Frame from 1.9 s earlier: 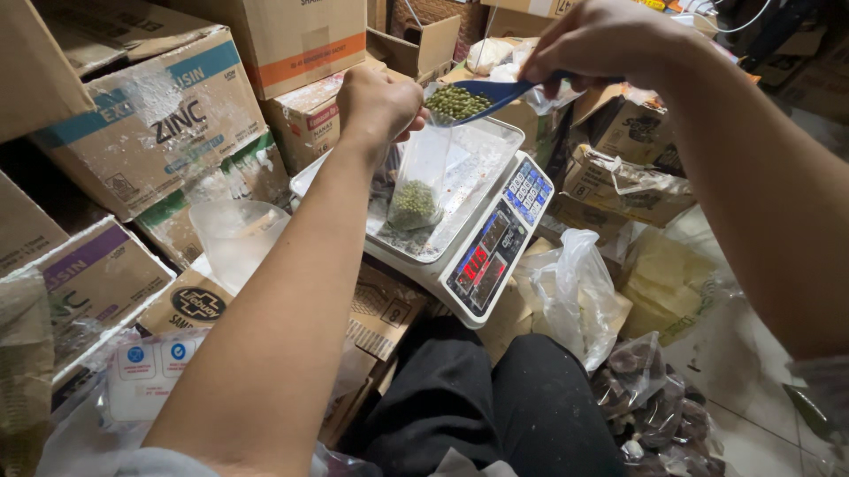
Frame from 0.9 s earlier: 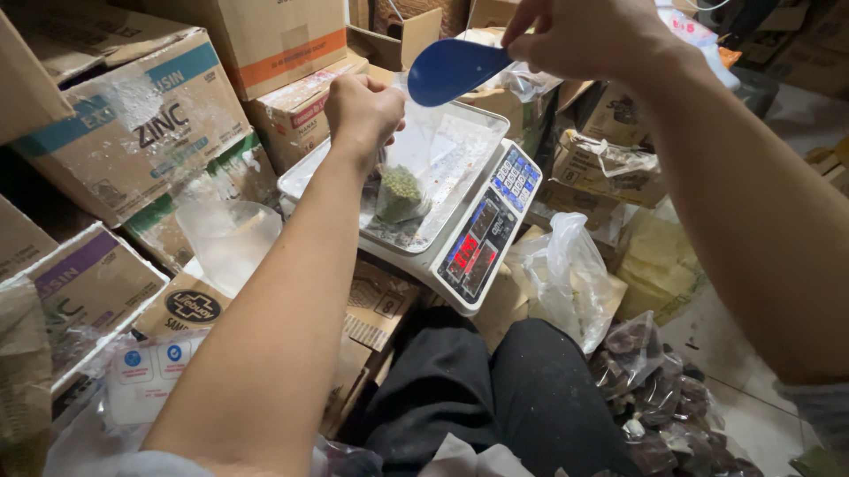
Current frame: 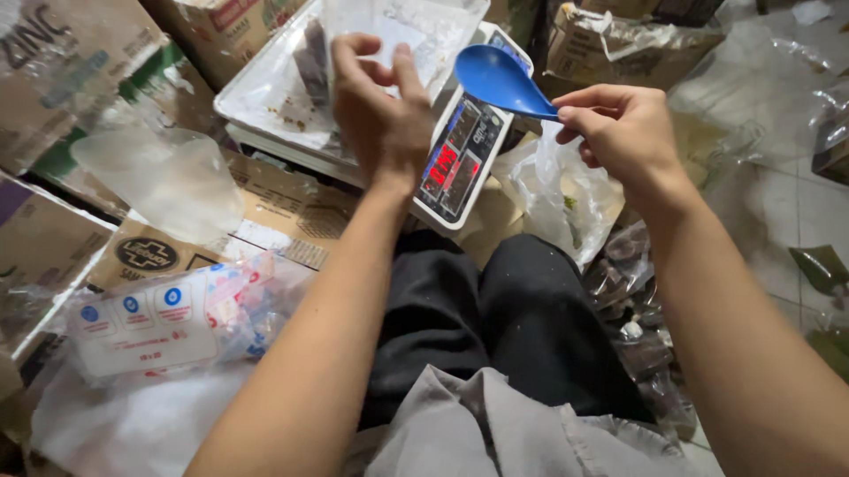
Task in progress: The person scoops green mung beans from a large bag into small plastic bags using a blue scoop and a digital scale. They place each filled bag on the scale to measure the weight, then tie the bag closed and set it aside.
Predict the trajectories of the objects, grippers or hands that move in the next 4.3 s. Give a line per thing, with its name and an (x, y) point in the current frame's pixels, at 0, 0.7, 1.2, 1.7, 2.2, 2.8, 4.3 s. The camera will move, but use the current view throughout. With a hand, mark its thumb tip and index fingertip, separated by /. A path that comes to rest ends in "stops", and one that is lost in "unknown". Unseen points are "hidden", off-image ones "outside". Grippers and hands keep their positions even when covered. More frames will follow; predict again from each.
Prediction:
blue plastic scoop: (507, 86) (614, 228) (607, 264) (604, 261) (601, 257) (598, 215) (580, 27)
large white plastic bag of mung beans: (562, 192) (604, 161) (601, 198) (626, 194) (607, 182) (589, 169) (534, 191)
left hand: (399, 46)/(374, 47) (608, 143)/(547, 109) (594, 167)/(624, 116) (624, 153)/(645, 137) (628, 160)/(617, 108) (602, 170)/(592, 109) (503, 23)/outside
right hand: (566, 112)/(556, 106) (647, 250)/(640, 241) (619, 268)/(633, 266) (604, 270)/(598, 272) (607, 262)/(602, 251) (624, 238)/(617, 226) (667, 36)/(640, 32)

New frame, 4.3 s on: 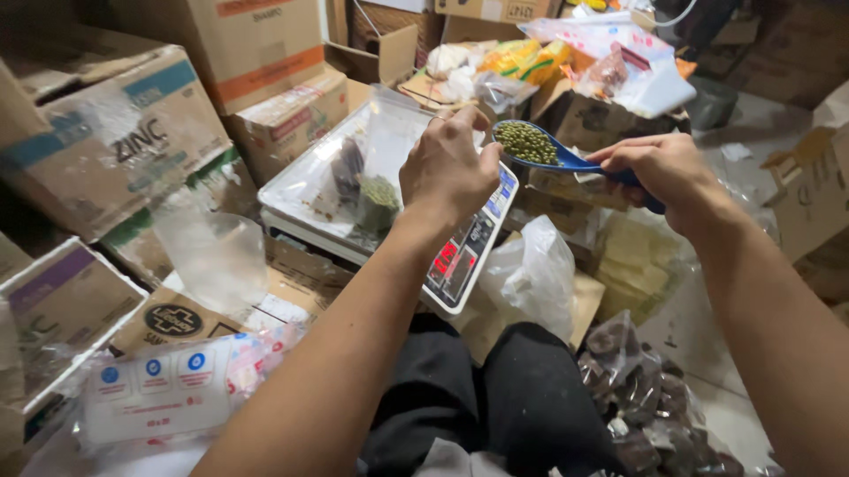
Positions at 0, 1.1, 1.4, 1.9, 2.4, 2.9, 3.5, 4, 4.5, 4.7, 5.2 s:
blue plastic scoop: (550, 152) (438, 84) (437, 88) (425, 92) (389, 110) (402, 93) (460, 101) (492, 184) (563, 224) (605, 246) (589, 327)
small clear bag of mung beans: (382, 175) (372, 181) (372, 181) (373, 184) (375, 182) (376, 185) (377, 182) (403, 202) (374, 190) stops
large white plastic bag of mung beans: (533, 276) (533, 276) (533, 276) (533, 276) (533, 276) (533, 276) (533, 276) (533, 276) (533, 276) (533, 276) (563, 279)
left hand: (497, 147)/(481, 127) (360, 99)/(319, 79) (363, 103)/(327, 77) (362, 95)/(339, 78) (353, 95)/(335, 75) (354, 100)/(338, 84) (354, 95)/(328, 82) (405, 119)/(385, 122) (487, 193)/(474, 174) (524, 219)/(503, 199) (584, 239)/(544, 195)
right hand: (611, 162)/(592, 158) (487, 72)/(478, 77) (487, 71)/(479, 77) (479, 64)/(469, 68) (427, 77)/(423, 80) (456, 63)/(447, 58) (533, 101)/(518, 102) (549, 197)/(537, 194) (614, 247)/(605, 244) (652, 270)/(642, 266) (610, 344)/(595, 332)

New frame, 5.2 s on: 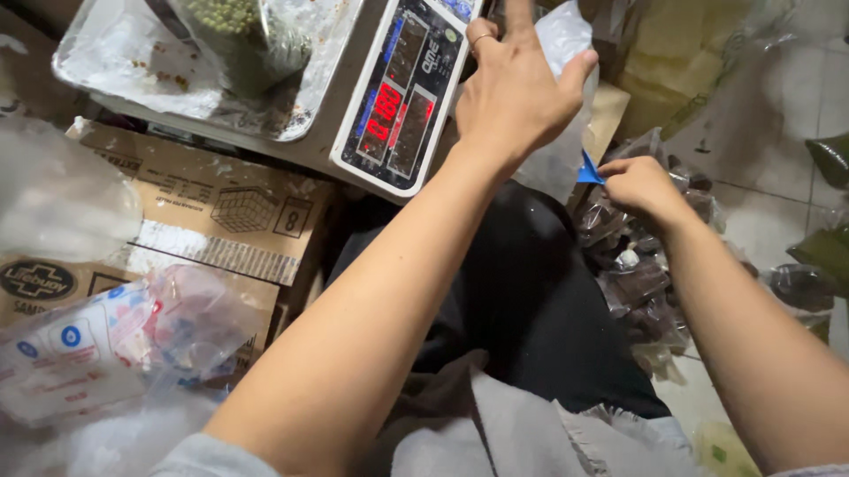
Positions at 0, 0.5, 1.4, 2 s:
blue plastic scoop: (589, 172) (579, 193) (585, 229) (575, 154)
large white plastic bag of mung beans: (560, 106) (548, 123) (633, 113) (567, 84)
left hand: (584, 62)/outside (558, 118)/(555, 78) (641, 147)/(701, 35) (553, 77)/outside
right hand: (614, 192)/(596, 177) (594, 205)/(595, 218) (581, 192)/(578, 201) (600, 195)/(586, 171)

